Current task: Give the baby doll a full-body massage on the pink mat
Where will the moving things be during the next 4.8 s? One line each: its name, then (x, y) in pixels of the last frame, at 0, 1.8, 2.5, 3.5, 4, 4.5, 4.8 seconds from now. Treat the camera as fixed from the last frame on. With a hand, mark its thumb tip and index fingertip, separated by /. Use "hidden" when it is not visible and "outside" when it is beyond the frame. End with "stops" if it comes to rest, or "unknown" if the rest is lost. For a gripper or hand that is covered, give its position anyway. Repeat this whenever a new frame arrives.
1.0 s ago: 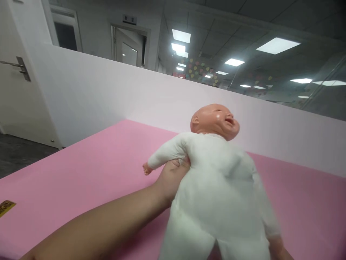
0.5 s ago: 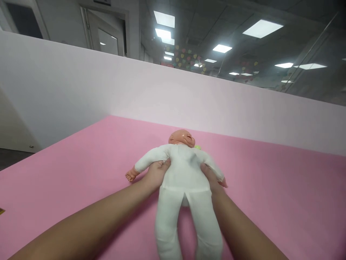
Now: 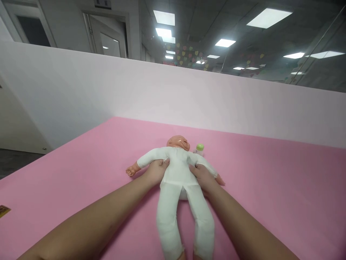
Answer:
baby doll in white outfit: (180, 179) (174, 185) stops

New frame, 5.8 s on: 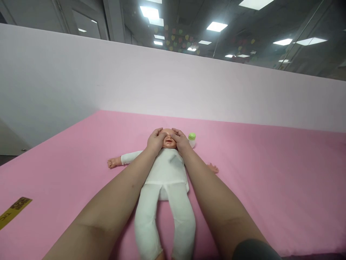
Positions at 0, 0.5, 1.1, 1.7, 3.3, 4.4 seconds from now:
left hand: (166, 133)/(164, 129) (166, 133)/(164, 129) (166, 133)/(164, 129) (165, 133)/(163, 129) (161, 133)/(161, 129) (169, 141)/(161, 128)

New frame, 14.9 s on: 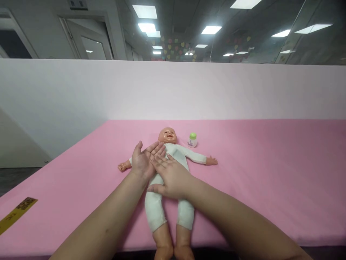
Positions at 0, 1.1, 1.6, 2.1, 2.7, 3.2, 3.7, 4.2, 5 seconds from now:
left hand: (142, 142)/(157, 142) (149, 143)/(162, 144) (157, 145)/(162, 146) (162, 146)/(165, 148) (180, 183)/(183, 165) (170, 157)/(172, 149) (160, 153)/(160, 147) (161, 155)/(161, 148) (174, 180)/(185, 177)
right hand: (146, 190)/(151, 158) (147, 187)/(149, 157) (172, 184)/(165, 186) (169, 163)/(164, 155) (177, 153)/(175, 147) (177, 154)/(175, 147) (168, 187)/(159, 190) (175, 157)/(173, 147) (177, 155)/(175, 147)

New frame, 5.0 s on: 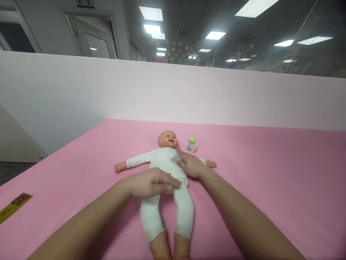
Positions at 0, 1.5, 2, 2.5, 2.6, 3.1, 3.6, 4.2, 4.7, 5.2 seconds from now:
left hand: (172, 188)/(184, 185) (160, 158)/(160, 150) (163, 166)/(167, 164) (171, 164)/(175, 157) (171, 162)/(173, 152) (163, 156)/(163, 149) (162, 155)/(163, 150) (140, 166)/(141, 151) (134, 156)/(130, 151) (131, 149)/(129, 150)
right hand: (176, 160)/(174, 151) (170, 163)/(169, 152) (175, 158)/(174, 152) (176, 159)/(174, 151) (176, 159)/(174, 151) (175, 163)/(174, 153) (164, 171)/(162, 158) (198, 169)/(198, 164) (209, 167)/(209, 162) (209, 157)/(207, 154)

